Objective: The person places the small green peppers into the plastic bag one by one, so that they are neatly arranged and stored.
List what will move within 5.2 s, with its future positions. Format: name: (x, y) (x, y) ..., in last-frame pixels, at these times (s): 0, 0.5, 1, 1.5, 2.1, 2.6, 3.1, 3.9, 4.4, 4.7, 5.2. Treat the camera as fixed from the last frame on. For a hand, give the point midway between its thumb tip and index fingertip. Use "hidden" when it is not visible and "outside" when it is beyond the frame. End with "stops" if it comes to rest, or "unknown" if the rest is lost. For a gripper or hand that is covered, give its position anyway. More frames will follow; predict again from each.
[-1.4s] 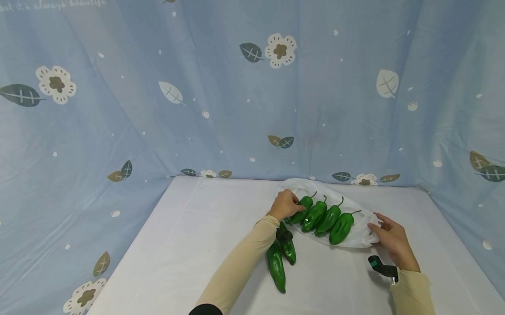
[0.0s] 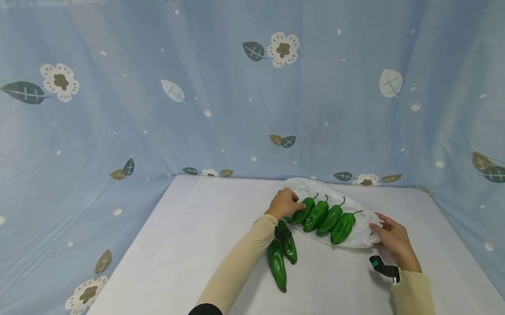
left hand: (302, 206) (295, 198) (284, 194) (272, 201) (260, 217) (261, 233) (263, 242) (270, 251) (273, 253) (273, 253) (276, 256)

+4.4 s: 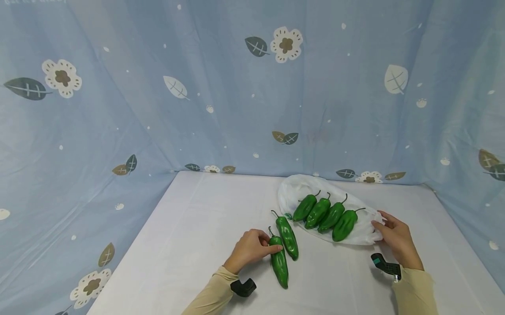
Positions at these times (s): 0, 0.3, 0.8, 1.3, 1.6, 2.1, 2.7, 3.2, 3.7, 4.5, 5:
small green pepper: (279, 261) (279, 262) (281, 265) (272, 262) (270, 260) (264, 255) (258, 246) (259, 237) (260, 225) (265, 210) (267, 206)
left hand: (274, 249) (275, 249) (277, 252) (274, 248) (271, 247) (266, 242) (260, 233) (260, 225) (262, 213) (266, 199) (269, 194)

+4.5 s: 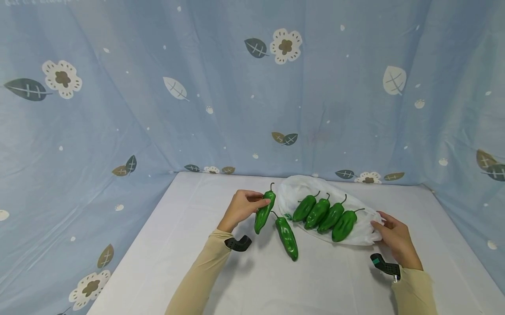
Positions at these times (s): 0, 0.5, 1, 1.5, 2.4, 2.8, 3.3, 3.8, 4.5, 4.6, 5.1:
small green pepper: (264, 211) (267, 206) (270, 201) (271, 200) (280, 194) (285, 193) (289, 193) (290, 195) (292, 198) stops
left hand: (266, 200) (269, 195) (272, 191) (274, 189) (284, 184) (288, 183) (293, 185) (295, 187) (298, 190) stops

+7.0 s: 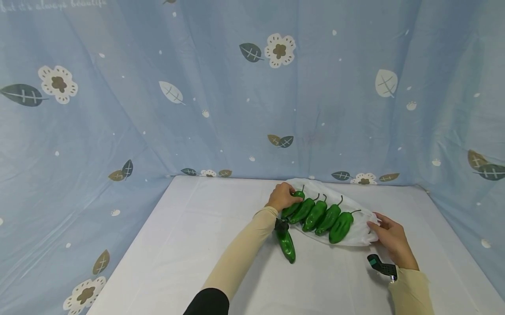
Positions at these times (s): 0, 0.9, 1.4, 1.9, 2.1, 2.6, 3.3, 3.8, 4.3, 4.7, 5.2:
left hand: (299, 197) (293, 187) (287, 187) (283, 188) (282, 191) (279, 196) (275, 208) (275, 217) (275, 225) (278, 235) (280, 240)

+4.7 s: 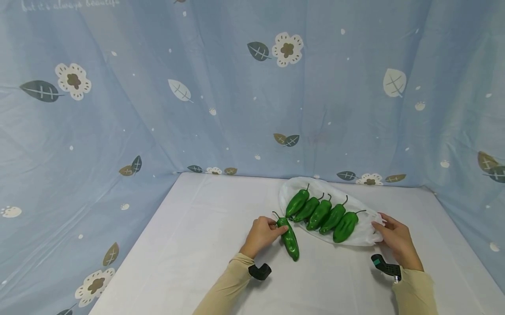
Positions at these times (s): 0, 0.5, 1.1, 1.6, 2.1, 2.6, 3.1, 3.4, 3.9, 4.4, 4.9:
small green pepper: (289, 239) (289, 239) (288, 238) (286, 239) (282, 237) (276, 233) (274, 225) (273, 217) (272, 206) (274, 199) (276, 195)
left hand: (282, 233) (284, 237) (286, 236) (285, 235) (279, 231) (272, 225) (269, 217) (269, 210) (269, 200) (272, 192) (273, 189)

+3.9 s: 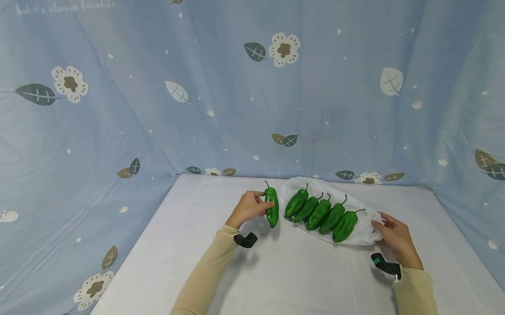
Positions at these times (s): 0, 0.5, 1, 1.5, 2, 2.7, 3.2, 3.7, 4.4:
small green pepper: (271, 207) (273, 199) (275, 196) (279, 192) (282, 191) (285, 192) stops
left hand: (268, 200) (270, 193) (272, 189) (277, 186) (281, 186) (285, 186) (288, 188) stops

